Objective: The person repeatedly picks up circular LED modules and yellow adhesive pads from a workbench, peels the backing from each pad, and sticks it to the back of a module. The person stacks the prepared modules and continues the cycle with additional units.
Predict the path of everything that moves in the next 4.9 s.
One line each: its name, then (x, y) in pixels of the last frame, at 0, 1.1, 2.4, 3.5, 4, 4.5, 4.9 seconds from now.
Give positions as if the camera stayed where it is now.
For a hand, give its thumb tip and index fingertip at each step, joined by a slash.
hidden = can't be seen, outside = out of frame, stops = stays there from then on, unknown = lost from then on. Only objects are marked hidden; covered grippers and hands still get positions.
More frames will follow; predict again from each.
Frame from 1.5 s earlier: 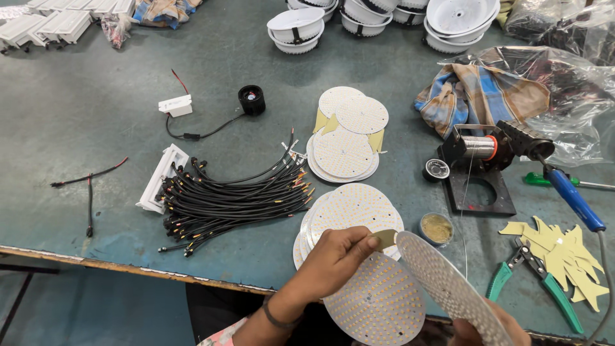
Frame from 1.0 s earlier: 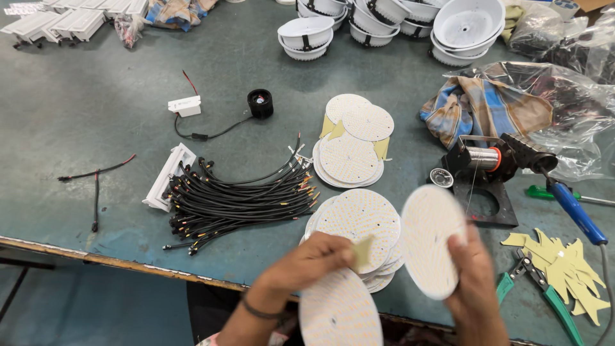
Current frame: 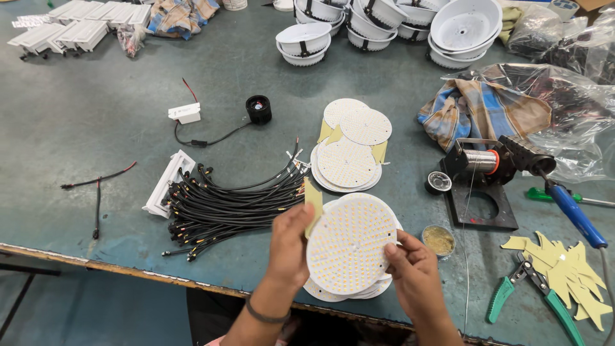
round white LED board: (352, 246) (353, 230) stops
round white LED board: (366, 125) (366, 125) (380, 98) hidden hidden (425, 246) (438, 277)
round white LED board: (347, 161) (347, 161) (331, 144) hidden hidden hidden hidden
yellow tab: (312, 202) (378, 247) hidden hidden hidden hidden hidden
yellow tab: (334, 136) hidden (339, 96) hidden hidden hidden (368, 320)
left hand: (307, 207)/(319, 211) (368, 259)/(360, 260) (326, 128)/(318, 119) (406, 254)/(403, 241) (401, 238)/(398, 222) (408, 265)/(407, 251) (406, 286)/(403, 282)
right hand: (393, 249)/(387, 232) (389, 250)/(387, 233) (469, 259)/(462, 239) unknown

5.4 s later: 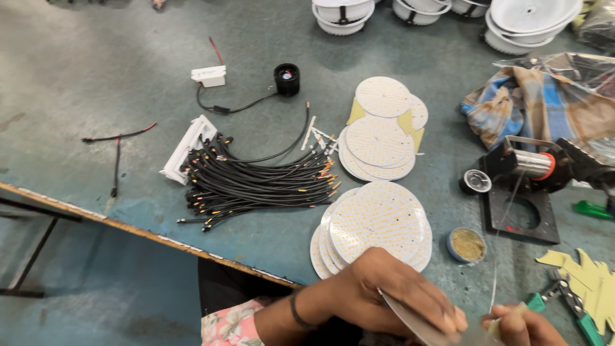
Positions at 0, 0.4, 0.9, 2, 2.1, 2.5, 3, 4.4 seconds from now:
round white LED board: (423, 322) (556, 265) (572, 294) (516, 228) (495, 218) (520, 264) (500, 301) hidden
round white LED board: hidden (448, 333) outside (444, 323) (438, 323) (441, 334) (410, 319) (405, 254)
yellow tab: (504, 322) (519, 336) outside (564, 308) (594, 299) hidden hidden hidden
yellow tab: (408, 295) (424, 273) (435, 279) (415, 251) (414, 245) (437, 263) (420, 253) (346, 201)
left hand: (420, 324)/(433, 309) (441, 305)/(444, 297) (457, 309)/(459, 308) (435, 273)/(435, 275) (430, 262)/(435, 269) (436, 272)/(446, 296) (416, 259)/(424, 281) (347, 206)/(353, 216)
right hand: (510, 314)/(497, 313) (499, 303)/(482, 300) (567, 331)/(539, 319) (573, 310)/(570, 312) (594, 306)/(608, 309) (546, 296)/(540, 261) (583, 320)/(564, 277) (436, 267)/(449, 238)

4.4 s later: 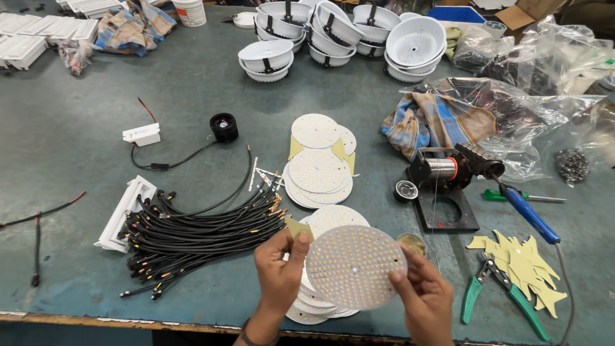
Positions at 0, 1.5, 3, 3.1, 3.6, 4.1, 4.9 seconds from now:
round white LED board: (356, 267) (340, 241) stops
round white LED board: (315, 131) (315, 131) (445, 199) (444, 216) (378, 301) (369, 324) (351, 294)
round white LED board: (318, 170) (318, 170) (411, 291) (419, 309) outside outside outside
yellow tab: (343, 154) (343, 154) (472, 255) (479, 269) outside outside (414, 316)
yellow tab: (295, 147) (295, 147) (380, 237) (381, 260) (335, 344) outside (325, 345)
left hand: (299, 236)/(308, 243) (376, 310)/(366, 302) (375, 280)/(364, 274) (380, 300)/(372, 283) (359, 275)/(366, 262) (347, 295)/(354, 281) (347, 288)/(339, 274)
right hand: (391, 274)/(397, 244) (443, 262)/(438, 263) (470, 264)/(464, 248) (472, 279)/(465, 264) outside outside (407, 327)/(404, 328)

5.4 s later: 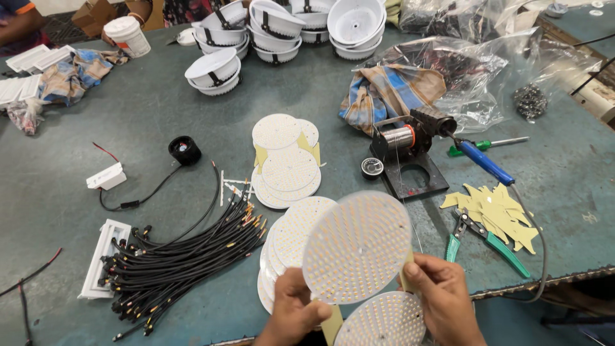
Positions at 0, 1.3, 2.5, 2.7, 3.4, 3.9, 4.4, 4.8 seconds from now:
round white LED board: (357, 247) (378, 241) (373, 227) (382, 272) (314, 217) (289, 199) stops
round white LED board: (382, 323) (385, 320) (364, 307) (342, 305) (284, 264) (273, 276) (342, 292) (349, 286)
yellow tab: (407, 272) (464, 291) hidden hidden hidden hidden hidden hidden
yellow tab: (332, 324) (326, 283) (343, 251) (325, 256) (233, 231) (207, 255) (272, 262) (275, 275)
left hand: (331, 301)/(332, 276) (348, 286)/(350, 284) (342, 266)/(356, 283) (325, 265)/(335, 281) (247, 252)/(262, 261) (220, 271)/(232, 277) (280, 261)/(296, 270) (288, 270)/(279, 280)
right hand: (410, 270)/(401, 268) (473, 290)/(472, 281) (421, 228)/(413, 216) (469, 257)/(463, 229) (369, 207)/(368, 188) (338, 241)/(347, 206) (377, 272)/(366, 255) (383, 279)/(383, 264)

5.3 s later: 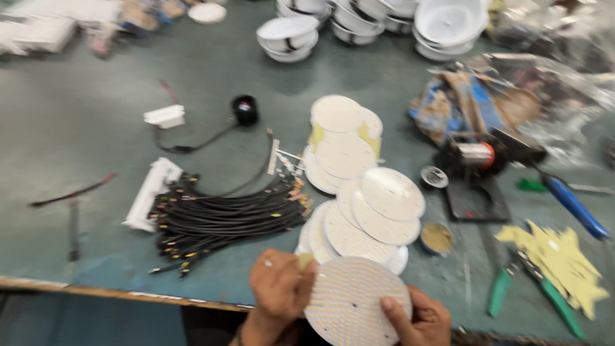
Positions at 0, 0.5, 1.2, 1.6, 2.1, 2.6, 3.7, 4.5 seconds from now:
round white LED board: (392, 194) (392, 194) (392, 194) (362, 211) (351, 239) (353, 242) (355, 245) hidden
round white LED board: (357, 303) (382, 215) (339, 268) (353, 268) (362, 310) stops
yellow tab: (305, 261) (297, 246) (298, 246) (330, 241) (300, 218) (333, 221) (266, 234) outside
stack of round white LED boards: (354, 235) (354, 235) (354, 235) (354, 235) (354, 235) (349, 255) stops
left hand: (308, 262)/(297, 269) (298, 257)/(300, 254) (302, 252)/(309, 244) (330, 251)/(325, 259) (304, 226)/(310, 227) (332, 230)/(328, 235) (265, 244)/(266, 244) (184, 344)/(187, 335)
right hand: (384, 295)/(385, 281) (399, 197)/(394, 184) (332, 246)/(338, 209) (363, 195)/(382, 160) (346, 217)/(356, 185) (349, 214)/(357, 190) (383, 339)/(385, 316) (289, 273)/(285, 262)

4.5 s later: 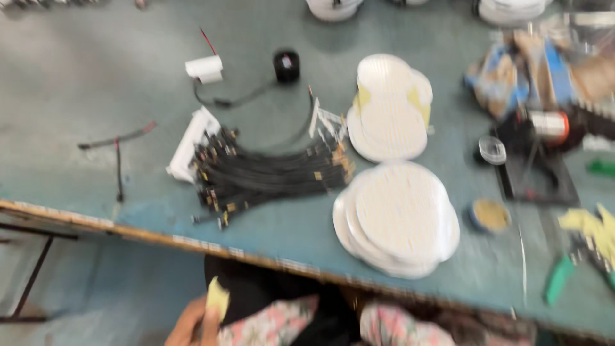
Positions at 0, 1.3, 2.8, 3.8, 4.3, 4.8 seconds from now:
round white LED board: (402, 211) (402, 209) (393, 214) (370, 247) (373, 236) (370, 254)
yellow tab: (217, 298) (371, 267) hidden hidden hidden hidden
stack of round white LED boards: (396, 221) (396, 221) (391, 219) (384, 226) (382, 227) (378, 237)
left hand: (220, 292)/(223, 285) (367, 272)/(368, 266) (351, 236)/(326, 205) (370, 185)/(363, 198) (349, 228)/(346, 211) (341, 245)/(330, 222)
right hand: (320, 239)/(316, 229) (428, 192)/(436, 168) (416, 222)/(435, 187) (371, 269)/(401, 223) (389, 263)/(427, 224) (417, 252)/(435, 218)

